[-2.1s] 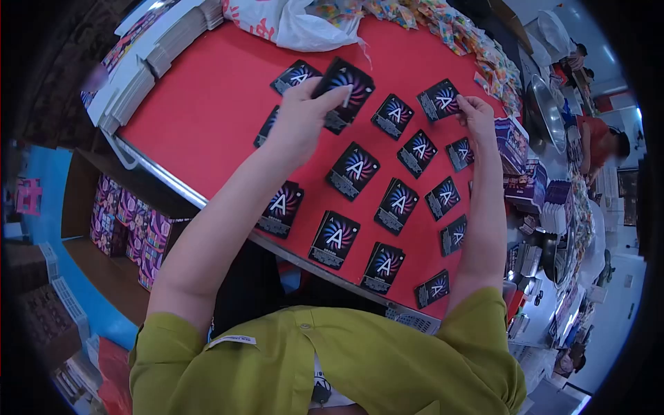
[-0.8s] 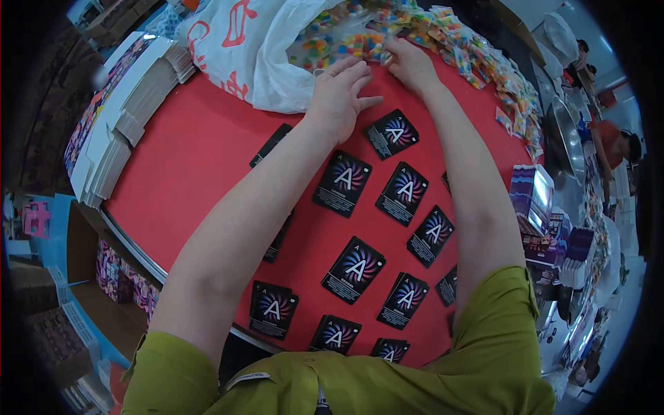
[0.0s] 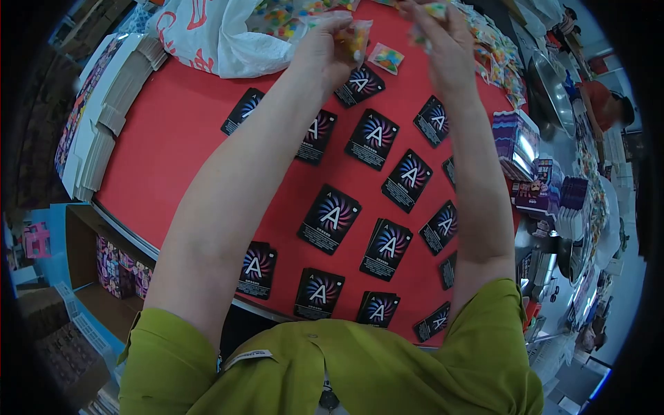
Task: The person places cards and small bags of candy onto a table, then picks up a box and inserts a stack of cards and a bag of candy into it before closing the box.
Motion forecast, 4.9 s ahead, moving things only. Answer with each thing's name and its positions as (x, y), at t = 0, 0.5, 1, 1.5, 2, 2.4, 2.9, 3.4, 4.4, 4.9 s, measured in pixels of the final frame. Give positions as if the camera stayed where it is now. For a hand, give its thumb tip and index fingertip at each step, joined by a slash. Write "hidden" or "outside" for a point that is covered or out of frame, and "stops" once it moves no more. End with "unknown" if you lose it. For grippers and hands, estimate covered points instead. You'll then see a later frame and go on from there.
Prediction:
white plastic sack: (223, 36) (223, 36) (223, 36) (223, 36) (217, 17) (202, 21) outside (211, 4) (226, 58) (226, 58)
small bag of candy: (352, 41) (359, 89) (347, 86) stops
small bag of candy: (425, 26) (434, 118) stops
small bag of candy: hidden (363, 60) (322, 121) (306, 131) stops
small bag of candy: (386, 58) (386, 58) (386, 57) (376, 151) stops
left hand: (345, 18)/(344, 20) (354, 72)/(356, 54) (323, 126)/(315, 97) (294, 81)/(288, 66) (258, 62)/(243, 55) (219, 83)/(205, 80) (219, 65)/(238, 48) (228, 84)/(236, 56) (128, 194)/(159, 150) (150, 234)/(160, 201)
right hand: (414, 12)/outside (436, 124)/(440, 99) (396, 59)/(395, 52) (404, 183)/(424, 156) (383, 177)/(414, 138) (250, 28)/(250, 19) outside (229, 34)/(236, 2) (171, 226)/(153, 176) (228, 168)/(223, 153)

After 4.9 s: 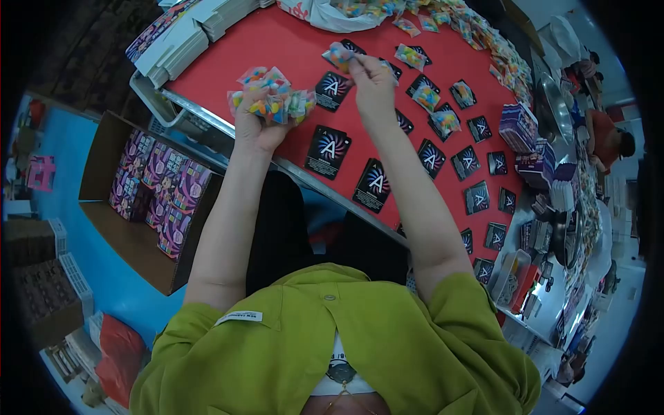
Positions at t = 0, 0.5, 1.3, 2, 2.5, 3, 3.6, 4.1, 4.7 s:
small bag of candy: hidden (287, 92) (329, 86) stops
small bag of candy: hidden hidden (345, 108) hidden hidden hidden (392, 128) stops
small bag of candy: hidden hidden hidden hidden (365, 124) (395, 143) (427, 166) stops
left hand: (266, 86)/(269, 77) (284, 101)/(291, 95) (288, 108)/(292, 94) (291, 112)/(298, 95) (351, 125)/(349, 104) (340, 119)/(351, 103) (405, 171)/(399, 150) (396, 157)/(390, 151) (444, 192)/(440, 189)
right hand: (349, 62)/(343, 56) (296, 94)/(298, 77) (336, 81)/(352, 78) (333, 125)/(336, 113) (397, 125)/(398, 117) (390, 138)/(394, 135) (455, 182)/(463, 167) (424, 179)/(442, 157) (472, 202)/(486, 194)

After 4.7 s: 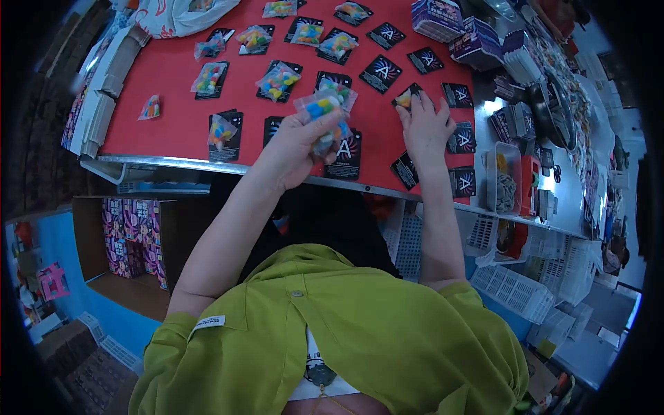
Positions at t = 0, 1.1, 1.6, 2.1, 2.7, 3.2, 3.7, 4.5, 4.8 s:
small bag of candy: (320, 107) (383, 74) stops
small bag of candy: hidden (419, 51) (420, 59) (423, 64) stops
small bag of candy: hidden hidden hidden hidden (333, 14) (380, 13) (381, 28) stops
small bag of candy: hidden hidden hidden hidden hidden hidden hidden (413, 114) (460, 135)
small bag of candy: hidden hidden hidden hidden hidden hidden (337, 44) (396, 131) (413, 148)
left hand: (331, 110)/(336, 110) (325, 22)/(325, 8) (216, 5)/outside outside outside/(343, 4) (349, 10)/(349, 6) (339, 10)/(354, 20) (413, 96)/(410, 92) (415, 128)/(422, 108)
right hand: (405, 110)/(419, 95) (421, 56)/(424, 43) (422, 66)/(424, 55) (436, 64)/(441, 56) (328, 23)/(340, 4) (389, 7)/(394, 6) (389, 24)/(392, 21) (416, 113)/(426, 95) (463, 144)/(478, 129)

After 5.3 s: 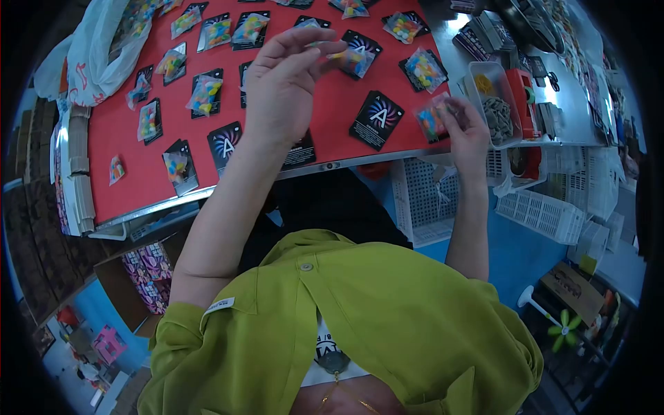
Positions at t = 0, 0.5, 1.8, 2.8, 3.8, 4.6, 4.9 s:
small bag of candy: hidden hidden hidden (303, 136) (294, 151) stops
small bag of candy: hidden hidden hidden (227, 151) (209, 178) (219, 162) (219, 162)
small bag of candy: hidden hidden hidden (193, 129) (172, 174) (125, 65) (122, 25)
left hand: (310, 50)/(316, 32) (119, 34)/(120, 25) (239, 15)/(248, 4) (218, 137)/(212, 113) (188, 171)/(179, 161) (108, 67)/(117, 60) (105, 36)/(115, 31)
right hand: (445, 112)/(446, 98) (414, 89)/(415, 80) (385, 78)/(394, 55) (293, 134)/(290, 103) (221, 179)/(199, 164) (228, 160)/(222, 139) (271, 126)/(267, 104)

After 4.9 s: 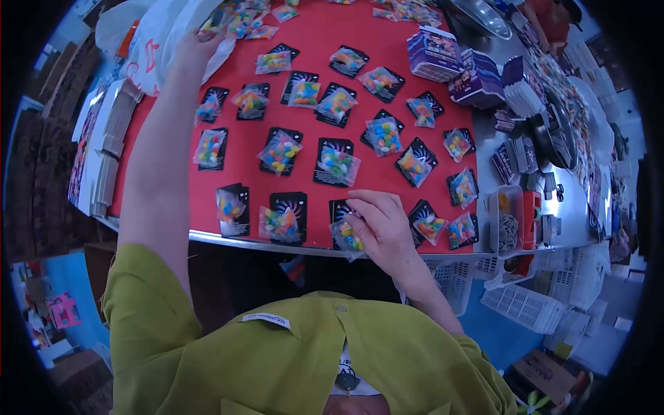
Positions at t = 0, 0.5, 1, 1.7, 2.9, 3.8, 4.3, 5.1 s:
purple printed box: hidden hidden hidden (451, 53) (441, 46) (345, 254) (328, 247) (360, 266)
left hand: (191, 29)/(201, 29) (223, 33)/(230, 32) (184, 133)/(198, 120) (235, 164)/(244, 150) (307, 152)/(316, 139) (352, 254)/(366, 222) (333, 229)/(328, 212) (360, 214)/(354, 188)
right hand: (353, 218)/(357, 201) (392, 190)/(399, 174) (469, 154)/(473, 145) (498, 145)/(502, 142) (446, 66)/(444, 55) (351, 211)/(356, 187) (355, 223)/(353, 211) (400, 241)/(397, 228)

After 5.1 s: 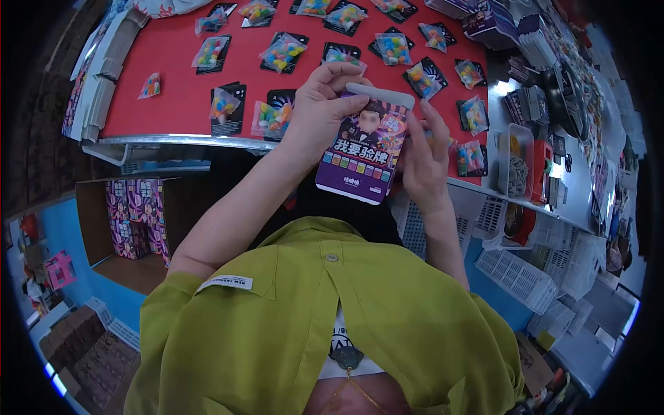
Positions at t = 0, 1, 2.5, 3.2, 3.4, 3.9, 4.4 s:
stack of black cards: (352, 122) (352, 122) (352, 122) (346, 126) (350, 127) (384, 72) hidden
purple printed box: (363, 145) (423, 107) (293, 99) (282, 130) (277, 127) (341, 137) (353, 111)
small bag of candy: (354, 140) (354, 140) (354, 140) (348, 131) (350, 131) (375, 87) hidden
left hand: (365, 97)/(360, 72) (407, 97)/(422, 86) (269, 69)/(304, 68) (286, 119)/(299, 104) (280, 127)/(295, 100) (354, 128)/(366, 129) (366, 127)/(373, 97)
right hand: (409, 137)/(406, 117) (442, 110)/(436, 94) (362, 129)/(373, 98) (350, 124)/(360, 94) (350, 126)/(364, 96) (373, 72)/(393, 45) (373, 107)/(377, 96)

